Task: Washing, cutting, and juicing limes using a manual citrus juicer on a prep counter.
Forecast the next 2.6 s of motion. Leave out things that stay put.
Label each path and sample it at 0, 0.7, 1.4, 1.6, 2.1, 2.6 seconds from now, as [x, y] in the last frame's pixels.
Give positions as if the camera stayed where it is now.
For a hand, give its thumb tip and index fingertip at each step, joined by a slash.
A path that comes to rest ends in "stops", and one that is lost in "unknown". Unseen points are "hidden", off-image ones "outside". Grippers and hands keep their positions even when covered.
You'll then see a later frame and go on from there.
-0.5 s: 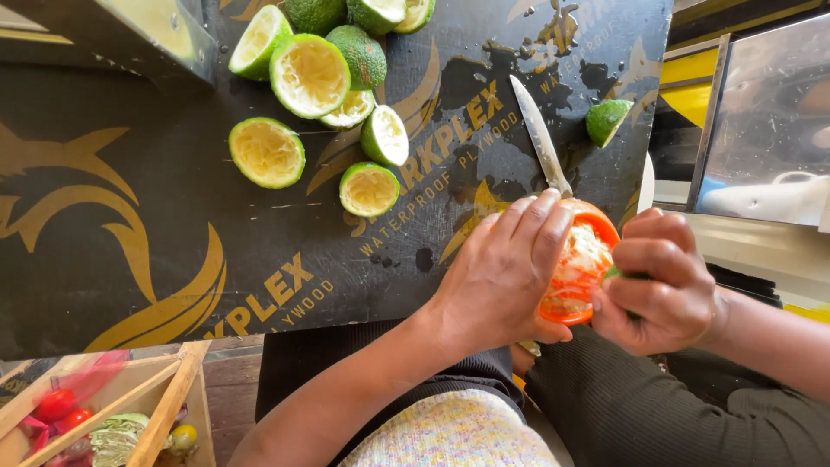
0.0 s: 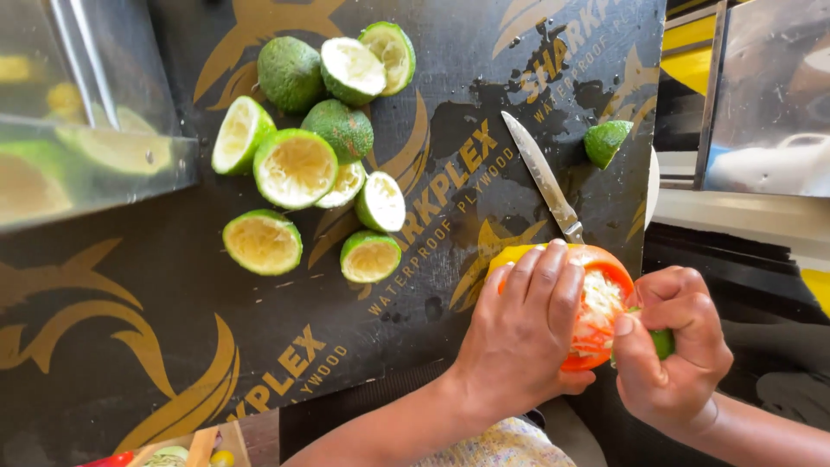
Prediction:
green lime half: [655, 341] [640, 334] [622, 330] [608, 328] [613, 339] [612, 329]
right hand: [630, 313]/[648, 331] [621, 309]/[634, 326] [610, 305]/[623, 327] [593, 372]/[617, 366] [589, 332]/[604, 341] [608, 303]/[623, 323]

